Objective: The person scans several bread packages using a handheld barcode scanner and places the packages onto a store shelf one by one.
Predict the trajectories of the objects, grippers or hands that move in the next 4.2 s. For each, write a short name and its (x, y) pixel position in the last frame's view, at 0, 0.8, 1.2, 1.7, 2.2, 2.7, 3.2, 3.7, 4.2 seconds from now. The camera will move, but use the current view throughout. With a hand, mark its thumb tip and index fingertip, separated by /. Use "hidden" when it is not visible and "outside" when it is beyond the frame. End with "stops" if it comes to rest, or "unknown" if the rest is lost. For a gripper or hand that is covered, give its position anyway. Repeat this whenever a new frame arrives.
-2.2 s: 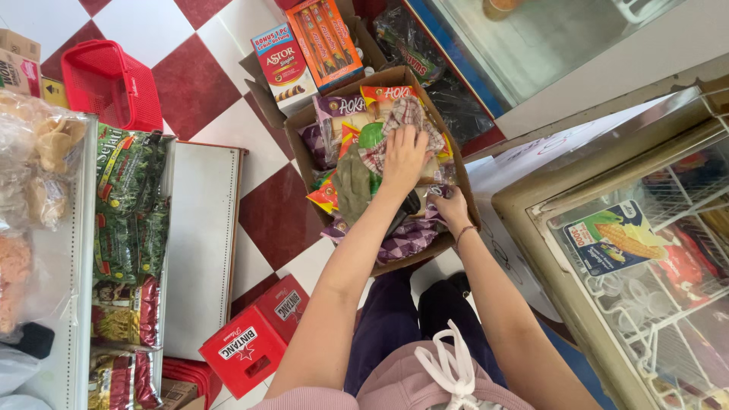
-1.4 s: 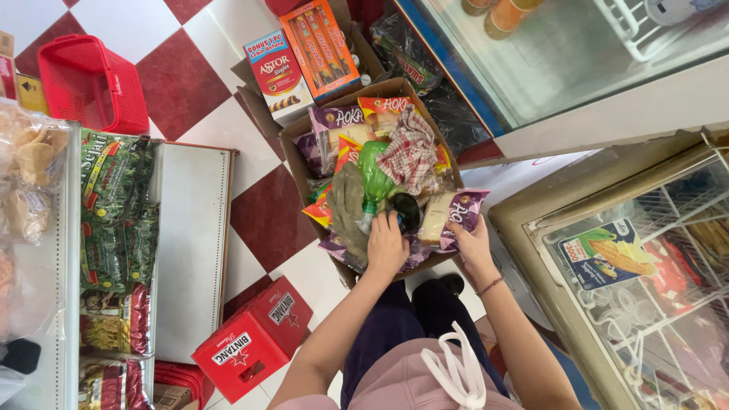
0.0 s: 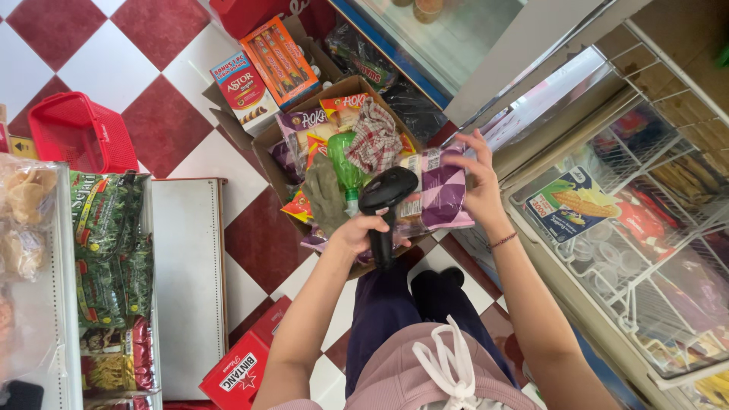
black handheld barcode scanner: (386, 199) (474, 230) (542, 255) (590, 273) (670, 269) (712, 273) outside outside outside
purple Aoka bread package: (435, 191) (565, 205) (663, 271) outside outside outside outside outside outside
left hand: (382, 229)/(404, 190) (485, 273)/(495, 238) (573, 308)/(572, 282) (647, 339)/(641, 319) outside outside outside outside unknown
right hand: (441, 190)/(448, 168) (578, 233)/(590, 210) (678, 295)/(691, 278) outside outside outside outside unknown

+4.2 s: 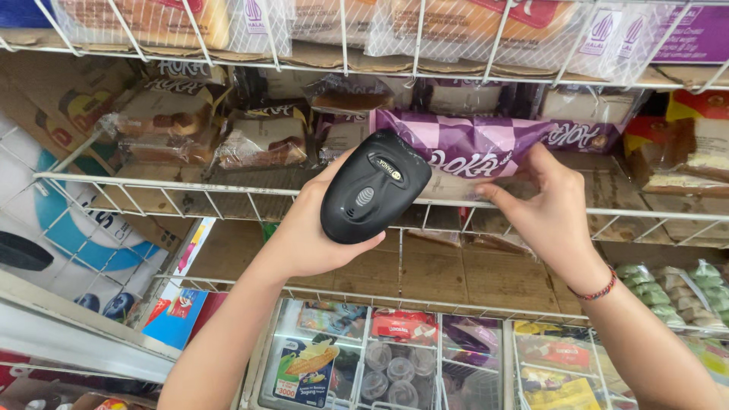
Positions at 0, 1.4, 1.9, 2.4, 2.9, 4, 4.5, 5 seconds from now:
black handheld barcode scanner: (374, 188) (318, 218) outside outside outside outside outside outside
purple Aoka bread package: (458, 154) (507, 186) stops
purple Aoka bread package: outside outside outside outside outside outside outside (238, 381)
left hand: (382, 235)/(377, 154) (330, 262)/(316, 224) outside outside outside outside outside outside
right hand: (481, 186)/(500, 155) (467, 225)/(465, 211) (250, 389)/(246, 382) outside outside (209, 409)/outside (209, 407)/outside (275, 401)/(284, 377)

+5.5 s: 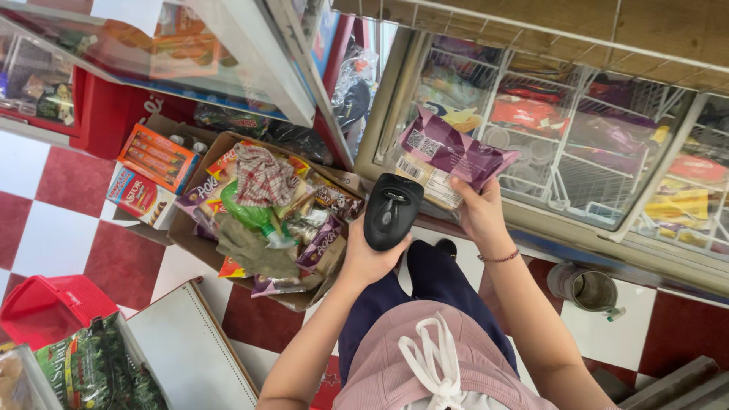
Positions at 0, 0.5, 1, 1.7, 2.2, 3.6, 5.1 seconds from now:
black handheld barcode scanner: (392, 212) (470, 187) (527, 155) outside outside (463, 111) (304, 181)
purple Aoka bread package: (450, 159) (518, 132) (612, 125) hidden hidden hidden hidden
left hand: (407, 235)/(400, 223) (490, 226)/(470, 168) (544, 193)/(546, 152) outside outside (483, 137)/(470, 122) (321, 191)/(307, 182)
right hand: (454, 180)/(461, 161) (560, 192)/(523, 142) (608, 162)/(614, 122) outside outside (616, 46)/(642, 20) (341, 176)/(340, 179)

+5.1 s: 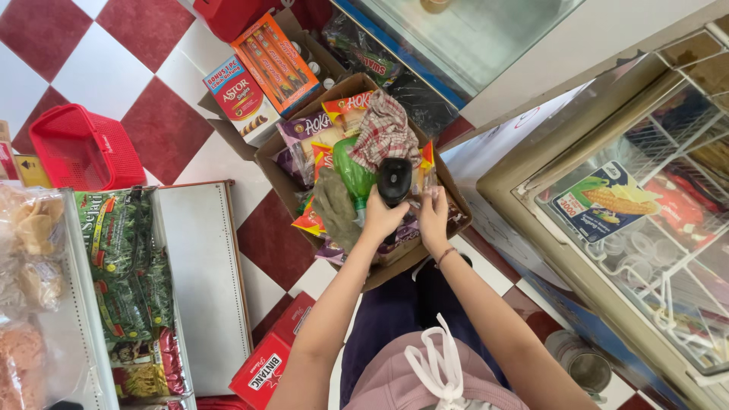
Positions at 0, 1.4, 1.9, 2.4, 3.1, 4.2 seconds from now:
black handheld barcode scanner: (394, 181) (482, 211) (569, 262) (637, 298) (715, 324) outside
red and yellow Aoka bread package: (425, 171) (558, 201) (643, 244) (710, 279) outside outside
left hand: (405, 201)/(396, 184) (487, 238)/(483, 222) (570, 291)/(561, 282) (638, 327)/(631, 316) (716, 369)/(727, 329) outside
right hand: (427, 191)/(425, 193) (553, 227)/(571, 206) (632, 269)/(652, 254) (693, 304)/(714, 288) outside outside

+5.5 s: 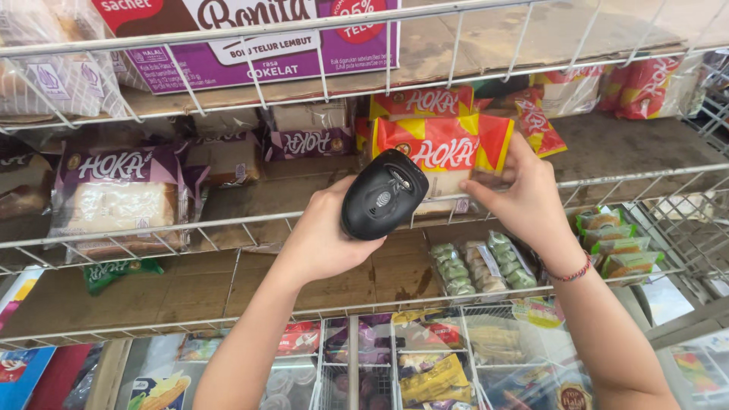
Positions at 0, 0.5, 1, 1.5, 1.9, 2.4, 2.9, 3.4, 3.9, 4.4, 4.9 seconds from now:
black handheld barcode scanner: (384, 196) (398, 202) (363, 220) (191, 407) outside outside outside outside outside outside outside
red and yellow Aoka bread package: (442, 159) (433, 172) (451, 176) stops
left hand: (383, 234)/(384, 185) (396, 238)/(379, 224) (368, 261)/(368, 222) outside outside outside outside outside outside outside outside
right hand: (467, 182)/(482, 130) (480, 192)/(476, 180) (496, 211)/(504, 190) (262, 369)/(256, 356) outside outside outside outside outside outside outside

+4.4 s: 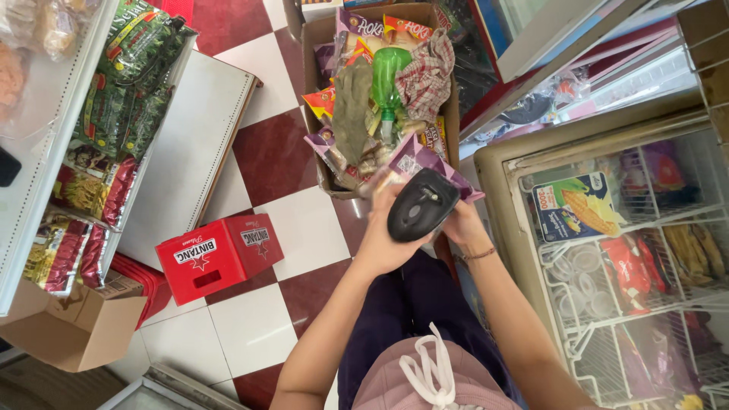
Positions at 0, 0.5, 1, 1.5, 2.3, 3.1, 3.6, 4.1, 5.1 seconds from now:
black handheld barcode scanner: (421, 206) (427, 249) (524, 335) (596, 391) outside outside hidden hidden hidden
purple Aoka bread package: (421, 171) (489, 237) (598, 307) (664, 367) outside outside hidden hidden outside
left hand: (432, 234)/(418, 186) (440, 280)/(426, 228) (526, 362)/(516, 348) outside/(584, 401) outside outside unknown
right hand: (449, 196)/(437, 183) (493, 255)/(496, 223) (593, 325)/(604, 301) (649, 381)/(666, 358) outside outside unknown

